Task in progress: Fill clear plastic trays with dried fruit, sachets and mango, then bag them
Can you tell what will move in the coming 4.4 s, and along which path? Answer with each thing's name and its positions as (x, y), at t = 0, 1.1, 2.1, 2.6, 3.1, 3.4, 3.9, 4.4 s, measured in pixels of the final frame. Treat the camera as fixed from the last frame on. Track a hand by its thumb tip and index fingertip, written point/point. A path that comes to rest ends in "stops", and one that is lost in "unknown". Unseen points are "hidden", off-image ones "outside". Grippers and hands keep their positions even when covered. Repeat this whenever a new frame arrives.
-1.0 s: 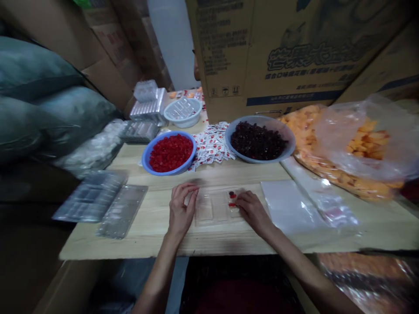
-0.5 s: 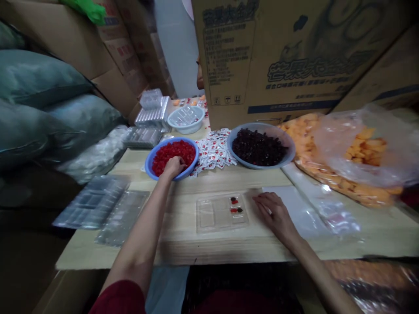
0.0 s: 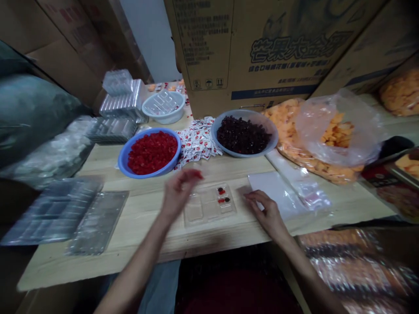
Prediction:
red dried fruit piece: (199, 176) (226, 208) stops
white and red sachet: hidden hidden (211, 196) (210, 198) (205, 189) (208, 194) stops
white and red sachet: hidden hidden hidden (212, 161) (230, 170) (235, 173) (227, 171) (209, 214)
white and red sachet: hidden hidden hidden hidden hidden (238, 168) (230, 163) (223, 160)
left hand: (195, 178)/(196, 174) (142, 141)/(164, 135) (205, 193)/(210, 193) (212, 202)/(211, 195) (202, 190)/(200, 184) (204, 195)/(206, 191) (225, 170)/(223, 167) (209, 206)/(211, 208)
right hand: (251, 200)/(245, 199) (242, 214)/(237, 212) (209, 160)/(205, 157) (214, 161)/(212, 163) (235, 170)/(235, 165) (241, 172)/(238, 167) (231, 170)/(229, 163) (236, 204)/(230, 200)

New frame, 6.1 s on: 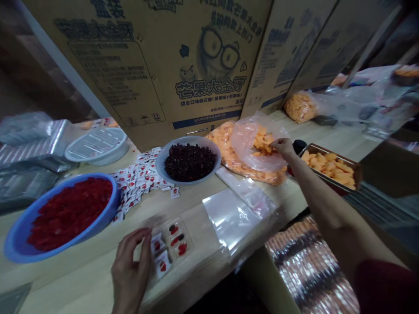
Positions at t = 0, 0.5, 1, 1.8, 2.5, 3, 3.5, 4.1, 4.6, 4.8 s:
orange mango pieces: hidden hidden (270, 151) (155, 262) (152, 256) (137, 273) (141, 273) stops
left hand: (150, 242)/(151, 236) (170, 220)/(171, 215) (187, 210)/(189, 206) (132, 285)/(138, 278) (129, 269)/(131, 256) (94, 293)/(95, 278) (125, 291)/(132, 278) (132, 290)/(129, 274) (164, 266)/(153, 242) (146, 282)/(135, 258)

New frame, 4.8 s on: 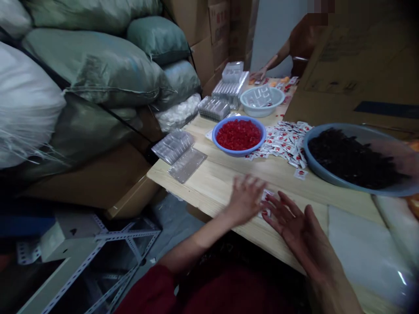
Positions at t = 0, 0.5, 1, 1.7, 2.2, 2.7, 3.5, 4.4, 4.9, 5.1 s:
clear plastic compartment tray: (265, 203) (265, 203) (265, 203) (265, 203) (265, 203) (267, 199) (280, 231) (263, 204) (291, 211) (311, 221)
red dried fruit piece: (283, 218) (283, 218) (283, 218) (283, 218) (283, 218) (282, 214) (301, 256) (286, 213) (322, 225) (342, 239)
white and red sachet: (268, 194) (268, 194) (268, 194) (268, 194) (268, 194) (269, 191) (282, 219) (262, 194) (290, 200) (310, 210)
white and red sachet: (265, 210) (265, 210) (265, 210) (265, 210) (265, 210) (264, 206) (275, 240) (264, 212) (292, 221) (311, 232)
orange mango pieces: (249, 196) (249, 197) (249, 197) (249, 197) (249, 197) (251, 193) (257, 219) (244, 205) (268, 211) (284, 218)
clear plastic tray lid: (188, 165) (188, 165) (201, 166) (265, 178) (272, 199) (271, 197) (291, 231) (273, 204) (308, 214) (330, 224)
clear plastic packaging bag: (370, 253) (370, 253) (370, 253) (370, 253) (370, 253) (370, 253) (370, 253) (364, 238) (368, 245) (376, 249)
left hand: (268, 205)/(267, 186) (203, 172)/(200, 172) (210, 169)/(207, 174) (241, 196)/(244, 198) (244, 191)/(241, 180) (249, 185)/(246, 184) (259, 213)/(257, 206) (253, 205)/(250, 199) (282, 210)/(276, 202) (296, 217)/(291, 210)
right hand: (308, 202)/(280, 195) (296, 222)/(291, 211) (301, 227)/(295, 218) (282, 211)/(278, 197) (289, 211)/(294, 201) (292, 202)/(295, 196) (308, 235)/(312, 218) (342, 243)/(339, 246) (358, 248)/(354, 249) (355, 248)/(358, 252)

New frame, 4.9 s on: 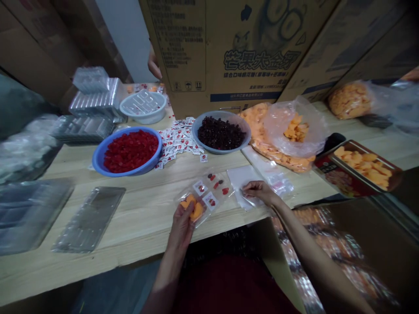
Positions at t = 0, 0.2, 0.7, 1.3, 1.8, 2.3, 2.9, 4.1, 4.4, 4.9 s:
clear plastic compartment tray: (204, 196) (218, 193) (224, 208) (228, 202) (233, 207) (218, 199) (232, 203) (237, 200) (237, 204) (228, 208)
red dried fruit piece: (225, 191) (238, 191) (242, 206) (244, 205) (250, 209) (236, 199) (246, 202) (254, 201) (254, 204) (239, 210)
white and red sachet: (200, 188) (215, 185) (222, 200) (229, 195) (233, 198) (217, 193) (231, 196) (235, 192) (234, 196) (227, 198)
white and red sachet: (211, 201) (225, 200) (230, 215) (232, 210) (237, 215) (225, 207) (236, 210) hidden hidden (233, 213)
orange mango pieces: (192, 208) (206, 203) (211, 214) (217, 206) (219, 209) (205, 208) (219, 210) (226, 208) (222, 212) (214, 214)
clear plastic tray lid: (204, 195) (218, 192) (224, 207) (228, 202) (233, 206) (218, 198) (232, 203) (237, 199) (237, 203) (228, 207)
clear plastic packaging bag: (246, 185) (250, 184) (249, 181) (248, 181) (250, 184) (252, 187) (254, 186) (256, 192) (252, 196) (255, 197)
left hand: (195, 202)/(193, 197) (208, 199)/(206, 194) (217, 211)/(211, 204) (224, 208)/(219, 198) (225, 210)/(222, 201) (209, 206)/(206, 197) (225, 210)/(222, 202) (229, 204)/(228, 202) (226, 209)/(226, 207) (217, 210)/(215, 208)
right hand: (243, 191)/(245, 192) (243, 191)/(246, 192) (244, 188)/(244, 189) (243, 180)/(242, 183) (245, 180)/(241, 179) (245, 182)/(243, 183) (245, 174)/(247, 178) (248, 212)/(246, 216) (234, 215)/(231, 220) (244, 210)/(242, 213)

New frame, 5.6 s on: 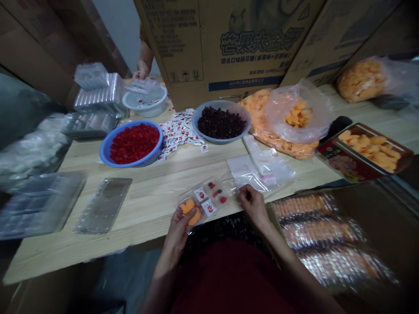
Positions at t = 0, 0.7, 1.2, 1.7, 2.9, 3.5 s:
clear plastic compartment tray: (204, 201) (213, 208) (216, 208) (222, 206) (234, 192) (241, 198)
red dried fruit piece: (223, 200) hidden hidden hidden (250, 193) (259, 197)
white and red sachet: (200, 194) (210, 200) (214, 200) (220, 197) (231, 185) (239, 189)
white and red sachet: (209, 208) (221, 213) (223, 215) (229, 212) hidden hidden
orange mango pieces: (191, 211) (202, 219) (204, 218) (211, 214) (221, 200) (228, 204)
clear plastic tray lid: (204, 201) (213, 207) (216, 207) (222, 205) (234, 191) (241, 197)
clear plastic packaging bag: (247, 183) (245, 186) (249, 189) (251, 185) (244, 188) (242, 196)
left hand: (198, 209)/(193, 202) (209, 216)/(204, 209) (211, 216)/(205, 208) (218, 210)/(213, 204) (215, 208)/(217, 200) (217, 206)/(219, 204)
right hand: (242, 194)/(240, 195) (234, 198)/(232, 198) (232, 184)/(230, 187) (232, 198)/(231, 195) (232, 214)/(230, 217) (230, 231)/(221, 208)

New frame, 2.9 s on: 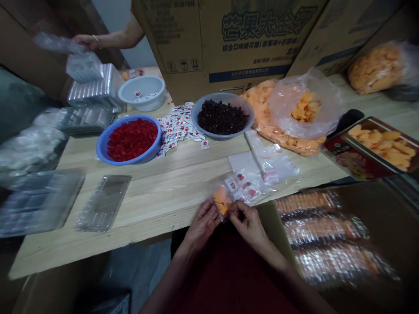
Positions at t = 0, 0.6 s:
clear plastic compartment tray: (235, 191) (242, 197)
red dried fruit piece: (252, 193) (261, 197)
white and red sachet: (232, 184) (240, 188)
clear plastic tray lid: (235, 190) (242, 197)
clear plastic packaging bag: (246, 188) (244, 196)
right hand: (233, 213)/(231, 217) (230, 232)/(221, 209)

